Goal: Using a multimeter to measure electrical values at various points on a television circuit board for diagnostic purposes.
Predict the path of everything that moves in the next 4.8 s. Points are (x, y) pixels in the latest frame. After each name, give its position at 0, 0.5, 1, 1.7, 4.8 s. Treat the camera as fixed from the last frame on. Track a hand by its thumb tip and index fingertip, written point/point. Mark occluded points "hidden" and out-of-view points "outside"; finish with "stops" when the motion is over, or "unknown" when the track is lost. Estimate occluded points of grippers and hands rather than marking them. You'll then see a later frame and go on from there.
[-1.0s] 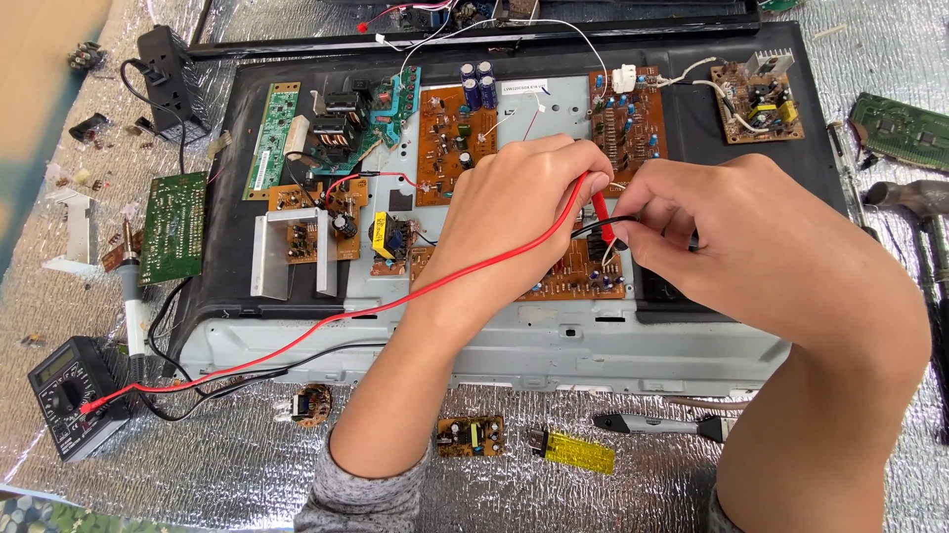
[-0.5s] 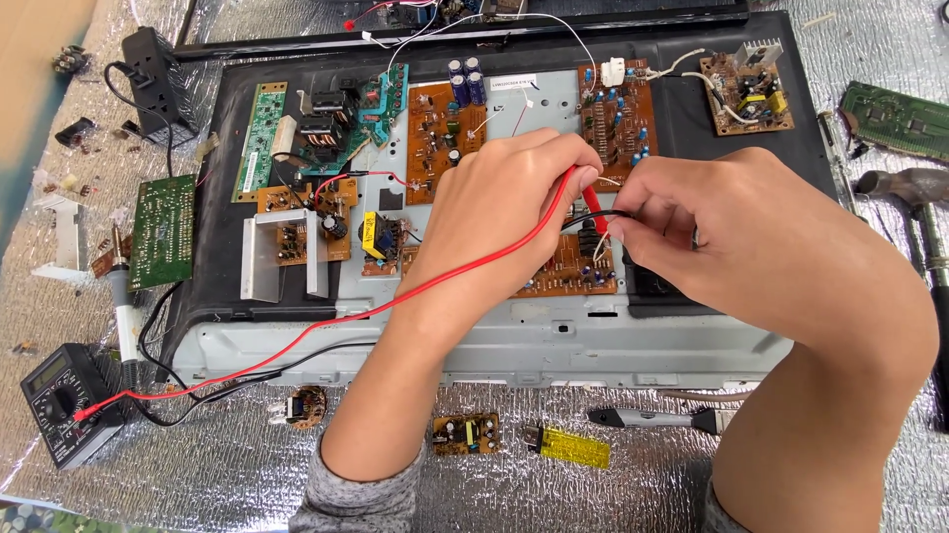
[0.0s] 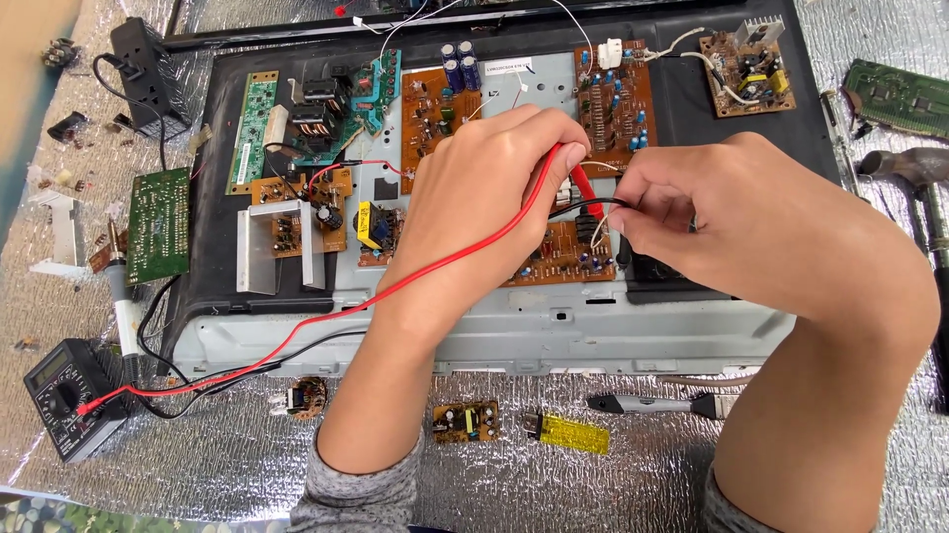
red multimeter probe with lead: (583, 187) (584, 186) (582, 185) (547, 148) outside
black multimeter probe with lead: (624, 243) (623, 247) (625, 248) hidden outside
left hand: (573, 145)/(575, 163) (572, 145)/(573, 165) (568, 144)/(574, 162) (641, 209)/(635, 152) unknown
right hand: (616, 220)/(654, 237) (609, 219)/(657, 240) (619, 224)/(658, 239) (636, 165)/(608, 148) unknown

